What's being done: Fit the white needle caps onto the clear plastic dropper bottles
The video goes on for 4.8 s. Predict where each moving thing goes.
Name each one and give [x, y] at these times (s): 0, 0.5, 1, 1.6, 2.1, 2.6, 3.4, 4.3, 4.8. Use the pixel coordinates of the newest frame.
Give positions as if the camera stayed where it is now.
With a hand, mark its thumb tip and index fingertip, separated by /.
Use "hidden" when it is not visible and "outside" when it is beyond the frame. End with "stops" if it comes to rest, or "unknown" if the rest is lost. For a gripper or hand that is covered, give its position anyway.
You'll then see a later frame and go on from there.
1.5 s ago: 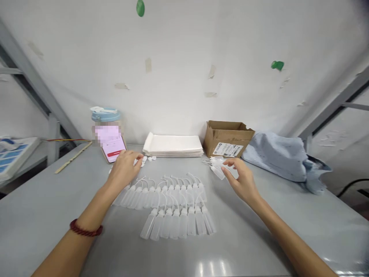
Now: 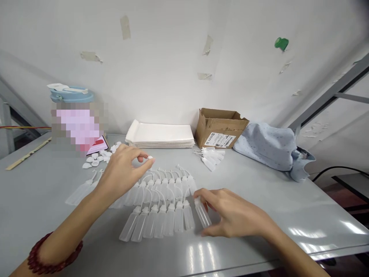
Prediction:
clear plastic dropper bottle: [202, 213] [201, 192] [198, 192] [199, 192] [202, 194] [201, 195] [198, 196] [201, 198] [201, 200]
white needle cap: [150, 158] [188, 187] [189, 189] [190, 189] [192, 191] [192, 193] [190, 192] [191, 197] [191, 197]
left hand: [153, 159]/[150, 162] [189, 189]/[192, 186] [190, 192]/[192, 193] [190, 190]/[194, 190] [188, 193]/[190, 196] [188, 196]/[193, 196] [192, 194]/[194, 195] [192, 198]/[193, 207] [190, 199]/[194, 201]
right hand: [204, 236]/[195, 202] [196, 201]/[190, 185] [201, 194]/[189, 187] [204, 191]/[193, 186] [195, 198]/[193, 191] [200, 196]/[193, 192] [195, 199]/[188, 193] [192, 202]/[194, 197] [193, 204]/[189, 190]

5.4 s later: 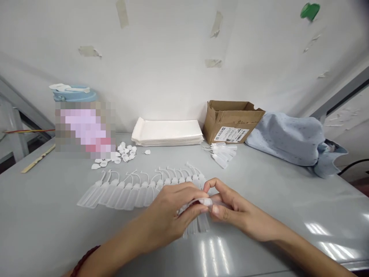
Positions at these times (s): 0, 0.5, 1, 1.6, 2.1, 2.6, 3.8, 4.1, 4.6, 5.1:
clear plastic dropper bottle: [216, 203] [211, 192] [229, 158] [227, 151] hidden hidden hidden hidden hidden hidden
clear plastic dropper bottle: hidden hidden [204, 184] [204, 184] [204, 184] [204, 184] [213, 185] [215, 186] [209, 190] [210, 198]
white needle cap: [206, 202] [201, 191] hidden hidden hidden hidden hidden hidden hidden hidden
white needle cap: [148, 152] [148, 152] [145, 151] [148, 157] [149, 155] [156, 159] [200, 182] [199, 180] [198, 183] [201, 191]
left hand: [205, 204]/[211, 207] [200, 191]/[208, 193] [146, 153]/[153, 150] [151, 158]/[150, 159] [151, 155]/[148, 154] [160, 159]/[155, 157] [202, 185]/[206, 179] [201, 182]/[201, 176] [199, 183]/[202, 181] [203, 190]/[201, 193]
right hand: [211, 205]/[206, 196] [208, 192]/[203, 186] [224, 159]/[227, 156] [228, 153]/[227, 149] [229, 152]/[227, 150] [207, 208]/[198, 172] [210, 190]/[198, 179] [210, 189]/[203, 171] [206, 200]/[205, 181] [207, 202]/[208, 187]

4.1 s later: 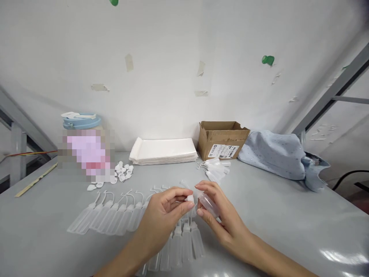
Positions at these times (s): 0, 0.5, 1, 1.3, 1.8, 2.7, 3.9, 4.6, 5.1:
clear plastic dropper bottle: [208, 205] [202, 209] [203, 217] [204, 216] [205, 212] [208, 221] [212, 223] [201, 207] [203, 206]
white needle cap: [190, 199] [188, 201] [192, 209] [191, 211] [198, 210] [202, 218] [204, 220] [192, 210] [190, 210]
left hand: [194, 200]/[194, 195] [191, 202]/[195, 200] [195, 209]/[194, 212] [196, 212]/[195, 213] [201, 212]/[203, 215] [198, 222]/[202, 222] [198, 226]/[203, 229] [188, 208]/[190, 219] [193, 208]/[191, 226]
right hand: [202, 208]/[195, 190] [200, 221]/[195, 199] [200, 223]/[197, 205] [195, 228]/[194, 210] [201, 209]/[199, 219] [200, 203]/[213, 221] [205, 206]/[212, 225] [204, 201]/[201, 212] [210, 208]/[201, 202]

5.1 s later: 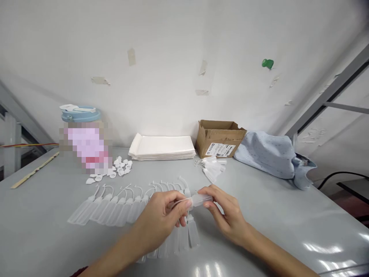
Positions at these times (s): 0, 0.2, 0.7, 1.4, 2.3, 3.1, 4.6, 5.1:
clear plastic dropper bottle: [199, 200] [199, 199] [198, 200] [218, 162] hidden hidden hidden hidden
clear plastic dropper bottle: [193, 232] [193, 232] [193, 232] [193, 232] [193, 232] [193, 232] [198, 209] [197, 200]
white needle cap: hidden hidden hidden hidden hidden [147, 170] [185, 198] [194, 207]
left hand: [191, 201]/[189, 217] [187, 204]/[189, 208] [188, 206]/[192, 207] [154, 166]/[154, 166] [129, 171]/[126, 172] [149, 170]/[146, 171] [188, 201]/[188, 202] [193, 210]/[197, 206]
right hand: [206, 202]/[198, 196] [205, 197]/[198, 203] [205, 193]/[198, 203] [224, 161]/[221, 160] [208, 182]/[207, 179] [196, 267]/[192, 220] [196, 225]/[194, 191] [202, 205]/[191, 185]

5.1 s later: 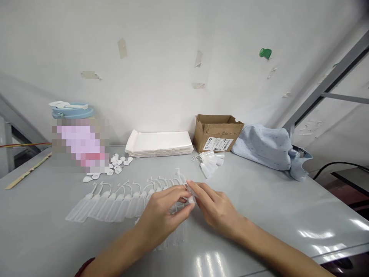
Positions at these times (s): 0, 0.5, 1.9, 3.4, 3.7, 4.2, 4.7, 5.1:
clear plastic dropper bottle: [194, 194] [199, 190] [203, 202] [202, 208] [201, 208] [202, 207] [199, 206] [200, 204]
white needle cap: [191, 200] [183, 188] [191, 199] [193, 204] [193, 204] [194, 206] [191, 203] [192, 201]
left hand: [190, 203]/[194, 199] [186, 192]/[185, 192] [193, 203]/[195, 202] [188, 207]/[196, 206] [191, 207]/[193, 210] [189, 209]/[196, 208] [192, 207]/[195, 206] [194, 205]/[196, 202]
right hand: [199, 198]/[187, 179] [199, 190]/[189, 189] [194, 201]/[190, 205] [194, 191]/[200, 210] [197, 191]/[200, 207] [197, 186]/[200, 204] stops

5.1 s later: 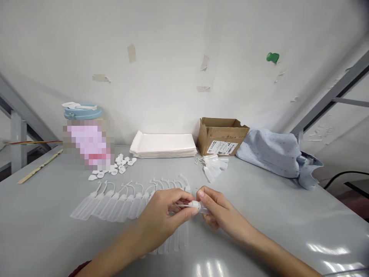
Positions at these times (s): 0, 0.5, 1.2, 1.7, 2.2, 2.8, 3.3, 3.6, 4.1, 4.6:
clear plastic dropper bottle: [204, 209] [206, 208] [201, 200] [203, 199] [200, 199] [198, 201] [223, 155] [218, 157] hidden hidden
white needle cap: [195, 205] [193, 204] [189, 198] [192, 198] [190, 197] [189, 201] hidden hidden hidden hidden
left hand: [197, 210]/[199, 207] [196, 207]/[197, 213] [191, 201]/[192, 205] [191, 199]/[192, 205] [192, 199]/[194, 207] [187, 207]/[189, 209] [123, 158]/[126, 162] [124, 167]/[122, 163] [124, 172]/[119, 176] [143, 167]/[140, 169]
right hand: [197, 189]/[202, 206] [197, 207]/[199, 209] [198, 201]/[194, 200] [199, 201]/[192, 198] [202, 203]/[192, 192] [196, 196]/[191, 205] [222, 156]/[220, 153] [221, 158]/[219, 155] [207, 171]/[205, 168] [189, 216]/[184, 182]

